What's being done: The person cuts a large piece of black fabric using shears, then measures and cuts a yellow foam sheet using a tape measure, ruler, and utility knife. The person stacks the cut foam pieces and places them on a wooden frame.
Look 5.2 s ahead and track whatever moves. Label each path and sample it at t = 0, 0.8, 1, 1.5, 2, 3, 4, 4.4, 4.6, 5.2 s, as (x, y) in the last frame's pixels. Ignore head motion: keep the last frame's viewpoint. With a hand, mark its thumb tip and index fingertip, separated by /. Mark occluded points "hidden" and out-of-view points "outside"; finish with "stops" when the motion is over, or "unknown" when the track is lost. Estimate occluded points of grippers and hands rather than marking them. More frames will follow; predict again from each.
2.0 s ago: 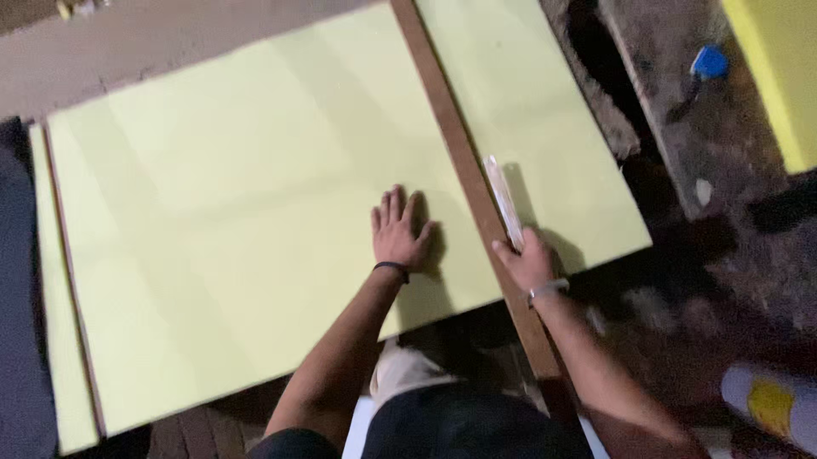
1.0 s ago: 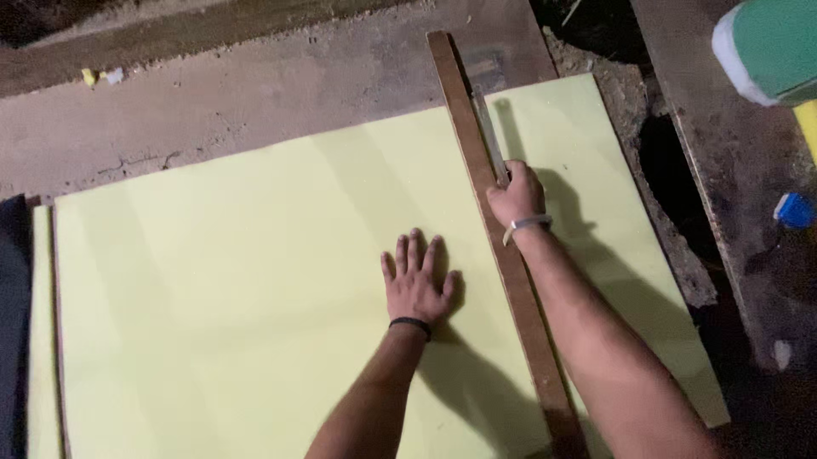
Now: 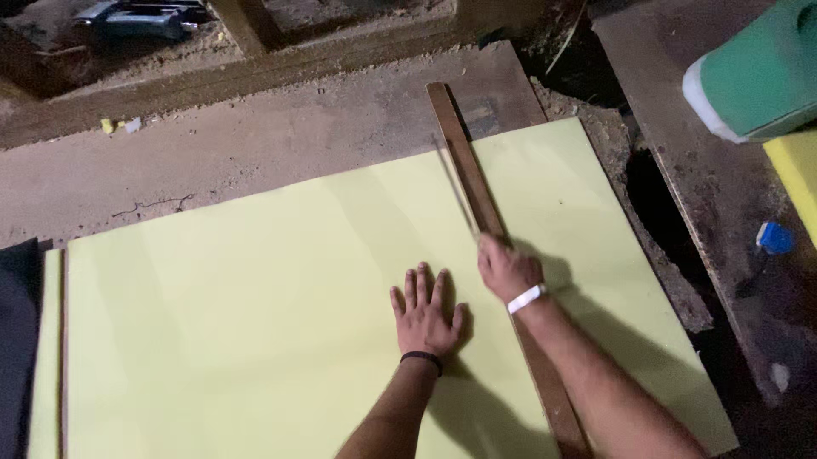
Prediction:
long wooden straightedge: (513, 287) (513, 287) (513, 287) (513, 287) (513, 287) (513, 287) (513, 287) (513, 287) (549, 397) (632, 359)
long steel ruler blade: (460, 191) (491, 268) (521, 351) outside outside (536, 384) outside (609, 447) (581, 426) (722, 458)
thin yellow foam sliver: hidden hidden hidden hidden hidden hidden (533, 400) (533, 400) (533, 400) outside
left hand: (461, 305)/(440, 269) (462, 306)/(440, 268) (461, 324)/(444, 281) outside/(447, 440) outside outside outside outside outside outside
right hand: (481, 250)/(482, 234) (513, 345)/(516, 312) (544, 441)/(551, 402) outside outside (564, 454)/(557, 419) outside outside outside outside

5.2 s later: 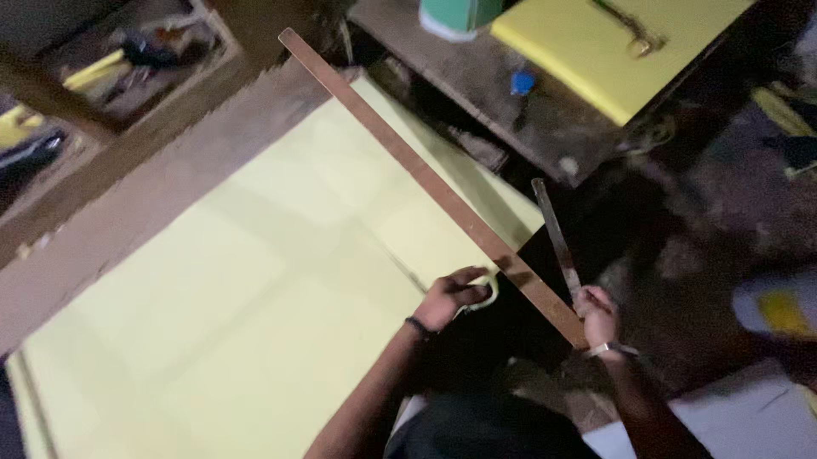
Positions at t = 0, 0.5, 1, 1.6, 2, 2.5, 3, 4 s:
long wooden straightedge: (453, 204) (532, 111) (529, 119) (549, 129) (549, 129) (549, 129) (549, 129) hidden
long steel ruler blade: (557, 240) (622, 153) (593, 127) (582, 119) (576, 114) (576, 114) (576, 114) hidden
thin yellow foam sliver: (489, 291) (516, 236) (517, 237) (357, 401) hidden hidden hidden hidden
rectangular yellow foam offcut: (415, 191) (415, 191) (415, 191) (415, 191) (411, 183) (406, 220) (404, 212) outside
left hand: (479, 293)/(484, 272) (502, 212)/(506, 204) (492, 209)/(489, 206) (371, 398)/(351, 423) (430, 350)/(432, 344) (437, 291)/(425, 282) (435, 285)/(426, 284) outside
right hand: (581, 288)/(578, 286) (647, 205)/(645, 199) (614, 166)/(612, 163) (512, 184)/(509, 168) (487, 192)/(479, 186) (518, 246)/(512, 242) (532, 163)/(527, 165) (484, 444)/(442, 449)

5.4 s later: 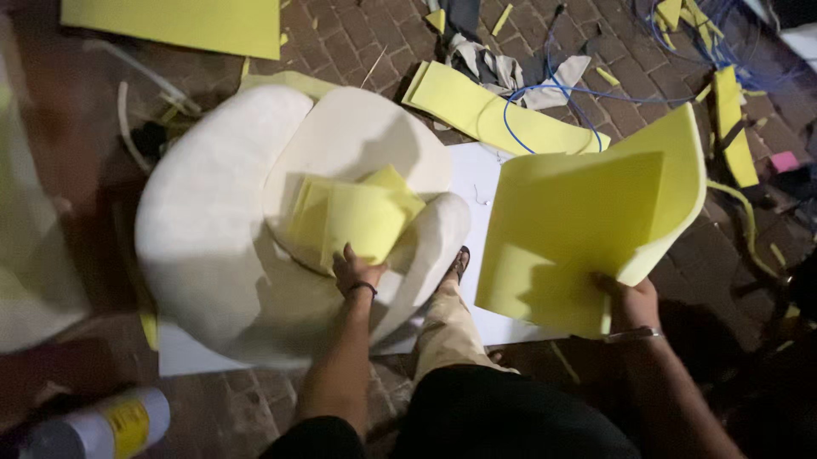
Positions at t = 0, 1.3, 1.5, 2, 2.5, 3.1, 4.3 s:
rectangular yellow foam offcut: (581, 229) (658, 70) (671, 75) (617, 68) (609, 85) (650, 26) outside
bunch of folded yellow foam pieces: (355, 219) (816, 23) (784, 20) (630, 51) (630, 57) outside outside
stack of long yellow foam strips: (498, 115) (498, 115) (498, 115) (498, 115) (476, 106) outside outside
left hand: (387, 262)/(345, 242) (570, 127)/(570, 126) (500, 149)/(493, 152) (462, 144)/(454, 144) (458, 111)/(458, 120) outside outside
right hand: (601, 274)/(604, 265) (698, 114)/(680, 121) (703, 94)/(685, 103) (616, 75)/(608, 86) (614, 79)/(611, 87) (679, 31)/(673, 40) outside

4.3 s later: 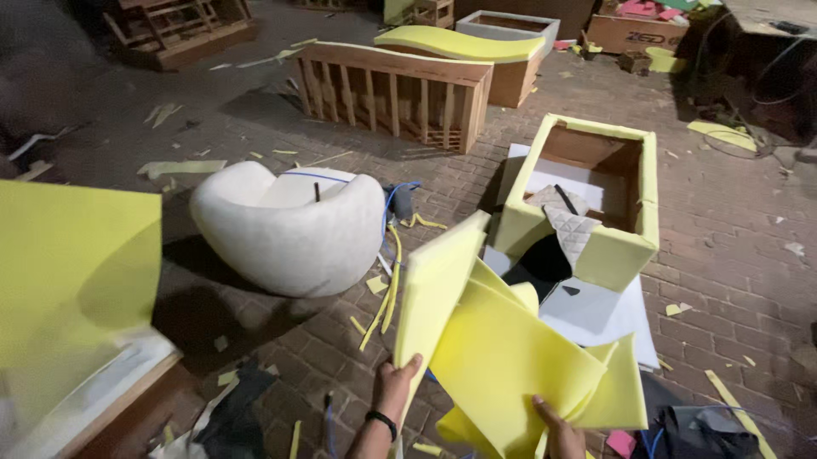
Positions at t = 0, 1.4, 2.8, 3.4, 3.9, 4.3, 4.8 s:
rectangular yellow foam offcut: (511, 363) (514, 185) (484, 95) (486, 78) (509, 77) (539, 65) (556, 46)
bunch of folded yellow foam pieces: (613, 389) (561, 205) (516, 84) (522, 68) (544, 69) (573, 59) (585, 38)
stack of long yellow foam strips: (434, 293) (360, 147) (452, 61) (448, 39) (472, 37) (510, 27) (529, 14)
left hand: (420, 359)/(419, 359) (360, 177)/(364, 179) (456, 94)/(457, 100) (449, 70)/(451, 76) (474, 68)/(475, 72) (506, 57)/(506, 63) (528, 43)/(528, 47)
right hand: (538, 398)/(543, 387) (517, 201)/(527, 204) (487, 97)/(491, 101) (494, 82)/(499, 83) (516, 80)/(522, 81) (546, 67)/(552, 69) (562, 47)/(567, 50)

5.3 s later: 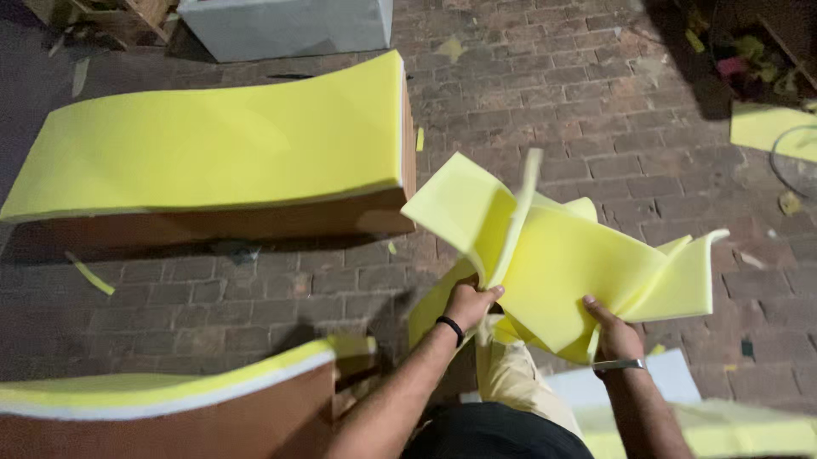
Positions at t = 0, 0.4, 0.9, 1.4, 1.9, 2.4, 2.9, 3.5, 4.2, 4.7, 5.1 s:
rectangular yellow foam offcut: (574, 274) (611, 141) outside outside outside outside outside hidden hidden hidden hidden
bunch of folded yellow foam pieces: (677, 280) (686, 113) outside outside outside outside outside hidden hidden hidden hidden
stack of long yellow foam strips: (472, 229) (497, 103) outside outside outside outside outside hidden hidden hidden hidden
left hand: (500, 288)/(495, 282) (495, 128)/(496, 123) outside/(543, 4) outside outside outside outside outside outside outside outside
right hand: (589, 300)/(599, 290) (608, 149)/(621, 147) outside/(570, 4) outside outside outside outside outside outside outside outside

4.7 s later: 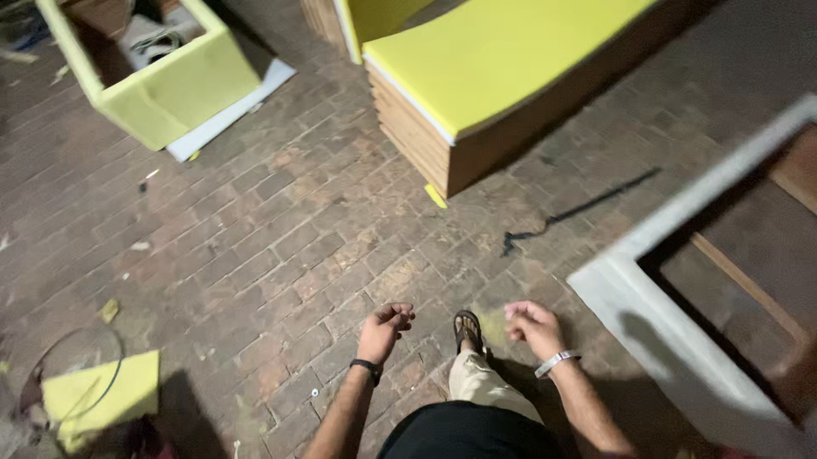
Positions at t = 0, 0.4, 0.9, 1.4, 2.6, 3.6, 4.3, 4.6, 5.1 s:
left hand: (403, 313)/(409, 309) (381, 239)/(384, 233) (297, 190)/(301, 187) (299, 141)/(305, 136) (279, 74)/(282, 75) (106, 80)/(110, 78) (33, 73)/(41, 74) outside outside
right hand: (510, 312)/(507, 306) (491, 216)/(486, 217) (384, 160)/(384, 158) (426, 140)/(433, 128) (383, 127)/(388, 139) (207, 3)/(211, 6) outside outside outside

